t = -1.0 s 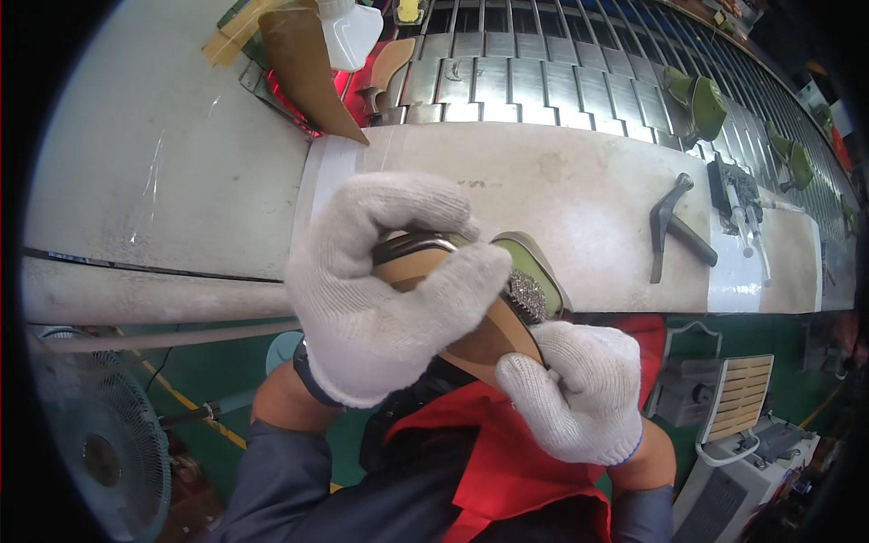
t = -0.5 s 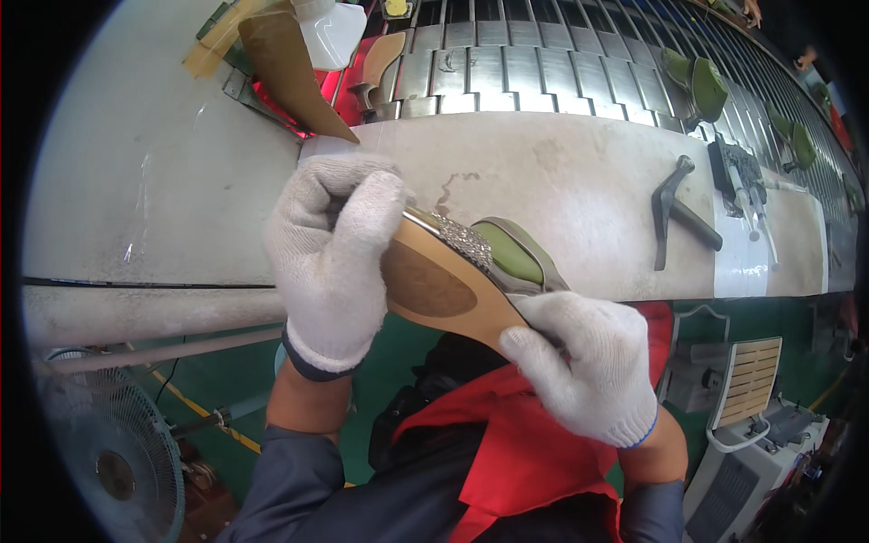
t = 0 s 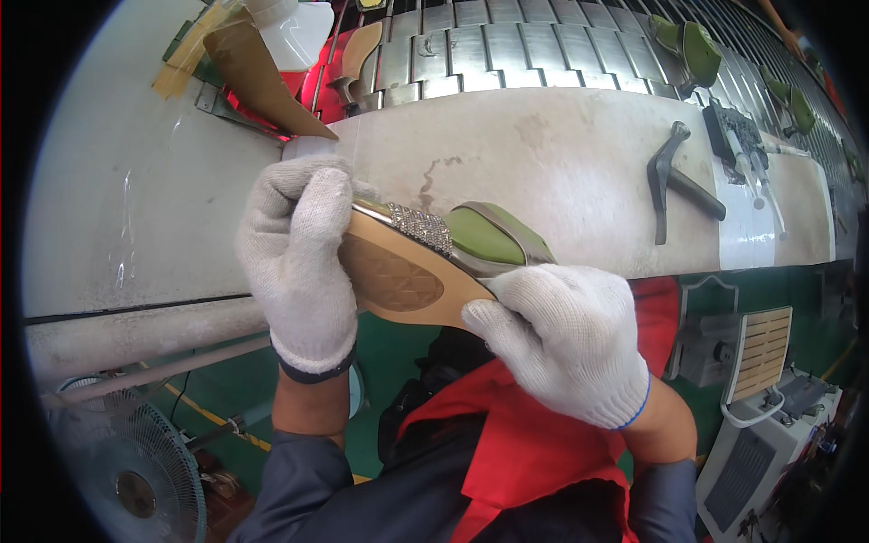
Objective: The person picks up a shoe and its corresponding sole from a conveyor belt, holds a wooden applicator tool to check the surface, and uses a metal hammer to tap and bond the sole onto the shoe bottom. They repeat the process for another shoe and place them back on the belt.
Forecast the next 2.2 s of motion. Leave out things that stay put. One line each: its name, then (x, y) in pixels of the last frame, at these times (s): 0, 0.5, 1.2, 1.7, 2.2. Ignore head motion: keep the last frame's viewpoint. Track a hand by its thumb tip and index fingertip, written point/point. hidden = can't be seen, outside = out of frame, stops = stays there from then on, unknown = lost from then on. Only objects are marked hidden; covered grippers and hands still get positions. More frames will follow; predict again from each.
green rhinestone shoe with tan sole and metallic heel: (441, 269) (604, 284) (555, 271) (526, 255) (523, 253)
left hand: (319, 176)/(336, 165) (449, 93)/(577, 91) (479, 159)/(572, 176) (411, 184)/(556, 177) (413, 192)/(555, 179)
right hand: (471, 308)/(507, 306) (663, 259)/(673, 107) (585, 273)/(593, 213) (554, 297)/(547, 249) (555, 290)/(536, 237)

